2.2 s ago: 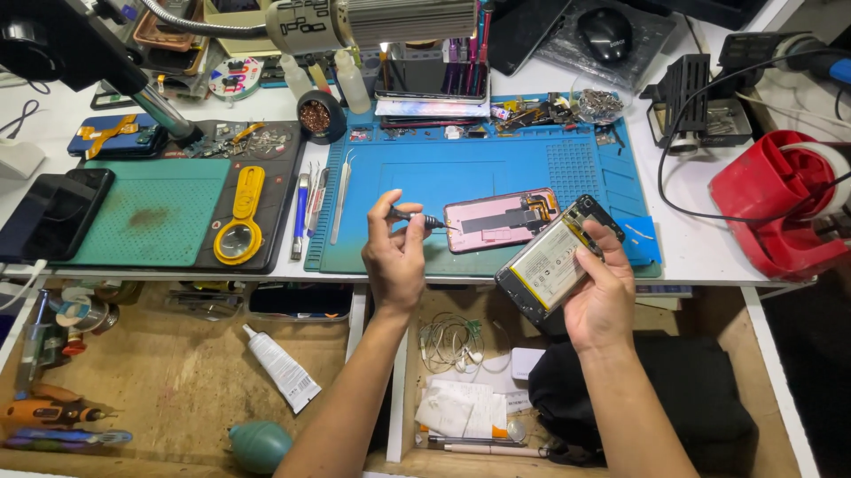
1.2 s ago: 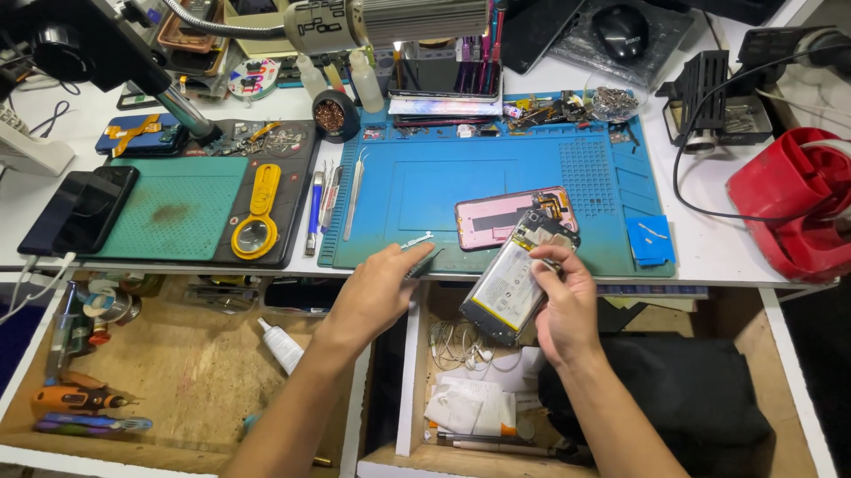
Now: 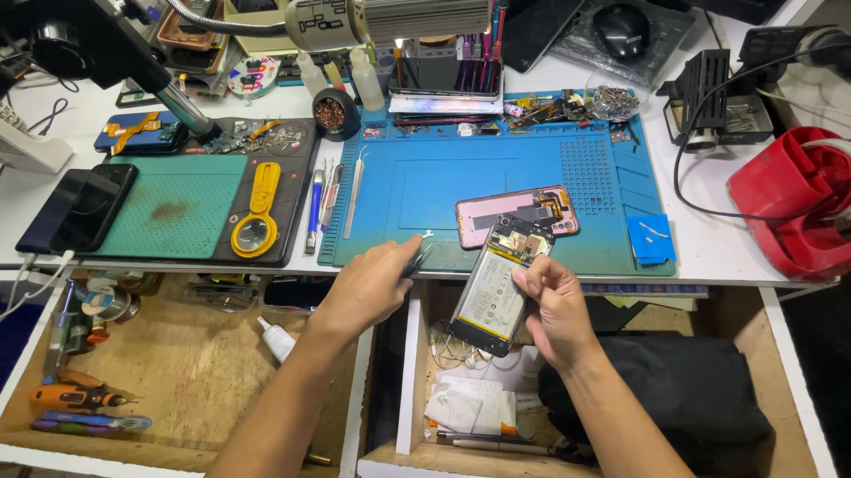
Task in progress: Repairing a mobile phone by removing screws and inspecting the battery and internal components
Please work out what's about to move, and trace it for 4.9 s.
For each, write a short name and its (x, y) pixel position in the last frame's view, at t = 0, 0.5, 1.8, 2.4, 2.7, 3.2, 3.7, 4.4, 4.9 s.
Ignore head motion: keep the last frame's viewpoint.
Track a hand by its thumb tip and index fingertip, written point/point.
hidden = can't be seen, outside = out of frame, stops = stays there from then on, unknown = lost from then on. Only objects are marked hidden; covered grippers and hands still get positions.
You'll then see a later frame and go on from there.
opened phone body with battery: (501, 284) (500, 283) (466, 333) (456, 332) (465, 322) (480, 304) (478, 301) (475, 302) (477, 309)
black precision screwdriver: (418, 260) (427, 263) (411, 270) (408, 269) (404, 278) (394, 275) (387, 274) (416, 318) (419, 321)
left hand: (401, 283)/(422, 239) (400, 289)/(433, 238) (411, 282)/(394, 217) (404, 284)/(401, 239) (394, 291)/(403, 255) (392, 285)/(391, 262) (396, 283)/(391, 258) (444, 319)/(439, 318) (443, 322)/(437, 324)
right hand: (519, 269)/(539, 294) (517, 269)/(538, 294) (480, 324)/(489, 332) (464, 342)/(489, 356) unknown

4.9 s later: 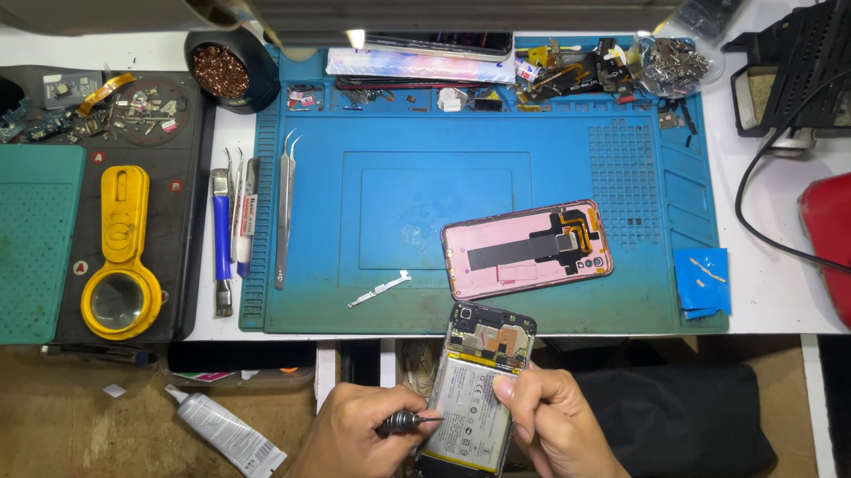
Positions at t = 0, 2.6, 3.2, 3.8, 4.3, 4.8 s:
opened phone body with battery: (477, 393) hidden (553, 430) (569, 324) (515, 357) (499, 422)
black precision screwdriver: (400, 422) (493, 304) (390, 361) (307, 421) outside outside
left hand: (434, 422)/(425, 424) (440, 318)/(458, 320) (398, 271)/(368, 239) (309, 271)/(307, 232) outside/(417, 426) (473, 446)/(476, 408)

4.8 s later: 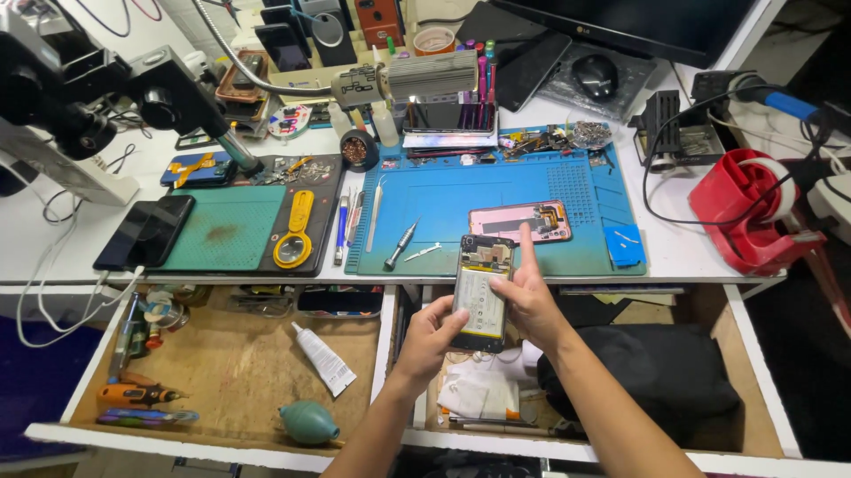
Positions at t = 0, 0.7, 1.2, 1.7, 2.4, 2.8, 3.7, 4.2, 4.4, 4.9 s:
opened phone body with battery: (481, 293) (499, 277) stops
black precision screwdriver: (400, 246) (382, 233) (379, 224) (383, 228) (400, 231) (394, 229) (382, 225) stops
clear dish of small parts: (590, 135) (590, 135) (590, 135) (590, 135) (590, 135) (590, 135) (602, 118) (526, 134) (450, 182) (434, 214)
left hand: (468, 311)/(472, 298) (394, 259)/(388, 253) (384, 251)/(368, 236) (383, 254)/(366, 232) (371, 248)/(391, 235) (482, 179)/(495, 181) (578, 119)/(577, 129) (495, 151)/(496, 150) (435, 204)/(437, 206) (421, 232)/(422, 233)
right hand: (491, 281)/(523, 223) (498, 269)/(505, 243) (498, 267)/(505, 241) (498, 266)/(504, 242) (495, 265)/(499, 246) (494, 260)/(503, 236) (498, 258)/(498, 236) (498, 265)/(506, 239) stops

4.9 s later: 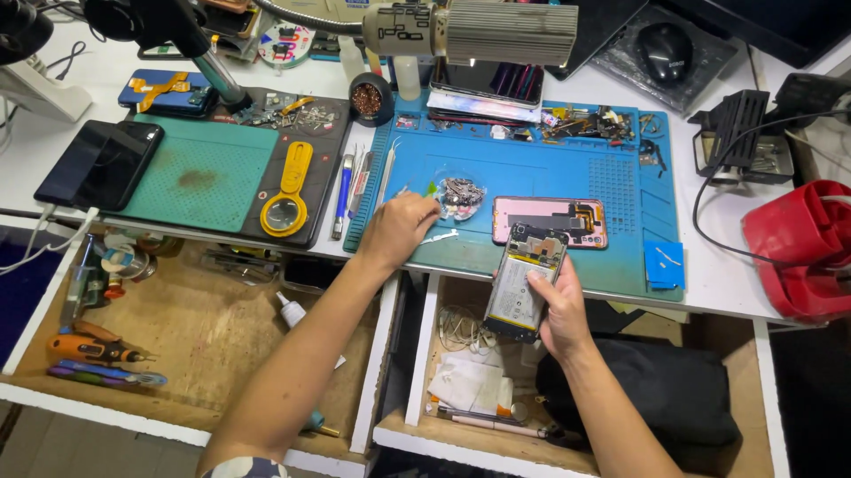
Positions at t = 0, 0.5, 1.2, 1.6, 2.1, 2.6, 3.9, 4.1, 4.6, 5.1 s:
opened phone body with battery: (525, 281) (542, 276) (543, 273) (544, 272) (543, 274) (545, 273) (563, 270) (555, 272) (534, 281) (536, 278)
black precision screwdriver: (393, 199) (393, 199) (393, 199) (393, 199) (393, 199) (393, 199) (387, 203) (384, 199) (361, 193) (375, 217)
thin silver metal bracket: (440, 236) (440, 236) (440, 236) (440, 236) (440, 237) (433, 241) (416, 234) stops
left hand: (440, 216)/(440, 217) (420, 212)/(427, 196) (419, 227)/(429, 220) (419, 217)/(426, 209) (432, 243)/(429, 240) (409, 243)/(404, 250) (385, 219)/(379, 205) (377, 217)/(380, 198) (376, 198)/(373, 189) (383, 212)/(387, 208)
right hand: (529, 272)/(537, 246) (554, 267)/(555, 241) (558, 266)/(555, 238) (557, 263)/(558, 236) (557, 263)/(557, 236) (558, 263)/(558, 237) (574, 260)/(574, 234) (563, 262)/(568, 237) (541, 268)/(547, 243) (540, 267)/(547, 241)

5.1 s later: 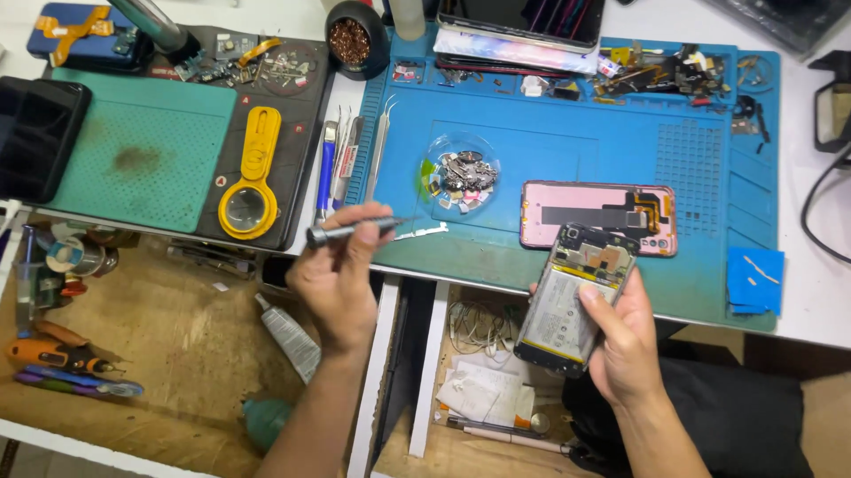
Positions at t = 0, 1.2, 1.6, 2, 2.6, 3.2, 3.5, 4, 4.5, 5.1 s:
opened phone body with battery: (574, 300) (583, 304) (569, 312) (539, 333) (527, 343) (525, 336) stops
black precision screwdriver: (359, 228) (441, 230) (440, 260) (449, 307) (459, 320) (463, 364) (464, 367) (469, 379) (479, 393) (486, 382)
left hand: (368, 226)/(375, 216) (441, 279)/(416, 257) (430, 285)/(405, 256) (445, 297)/(418, 265) (458, 290)/(428, 259) (485, 341)/(449, 304) (479, 340)/(447, 306) (491, 348)/(471, 327) (494, 366)/(469, 353) (498, 358)/(469, 347)
right hand: (582, 291)/(592, 248) (592, 294)/(604, 250) (577, 299)/(644, 233) (544, 315)/(542, 322) (535, 312)/(522, 317) (542, 300)/(535, 321) (543, 301)/(536, 322) (541, 301)/(535, 327) (541, 308)/(536, 334) (541, 307)/(537, 326)

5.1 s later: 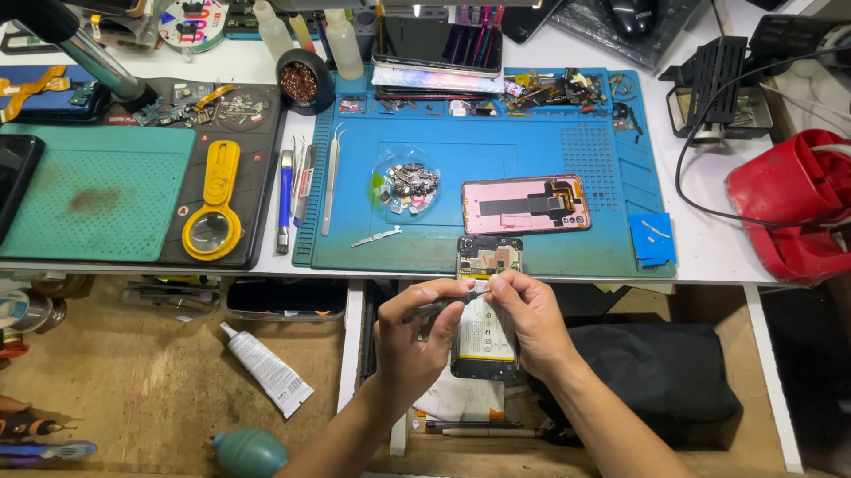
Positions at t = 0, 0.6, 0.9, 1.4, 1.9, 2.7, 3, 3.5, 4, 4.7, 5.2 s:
opened phone body with battery: (488, 309) (480, 311) (470, 318) (469, 319) (469, 317) (470, 311) stops
black precision screwdriver: (444, 304) (390, 276) (387, 283) (388, 279) (411, 257) (436, 213) (431, 207) (429, 206) (439, 215) (445, 219) (439, 214)
left hand: (458, 312)/(431, 299) (402, 278)/(363, 266) (421, 274)/(391, 259) (416, 270)/(391, 255) (430, 258)/(415, 236) (453, 216)/(448, 170) (470, 209)/(431, 160) (462, 213)/(431, 162) (455, 231)/(469, 187) (473, 227)/(456, 174) (454, 227)/(459, 176)
right hand: (492, 281)/(492, 300) (484, 302)/(483, 254) (477, 305)/(502, 235) (475, 308)/(510, 227) (471, 301)/(504, 224) (472, 294)/(507, 226) stops

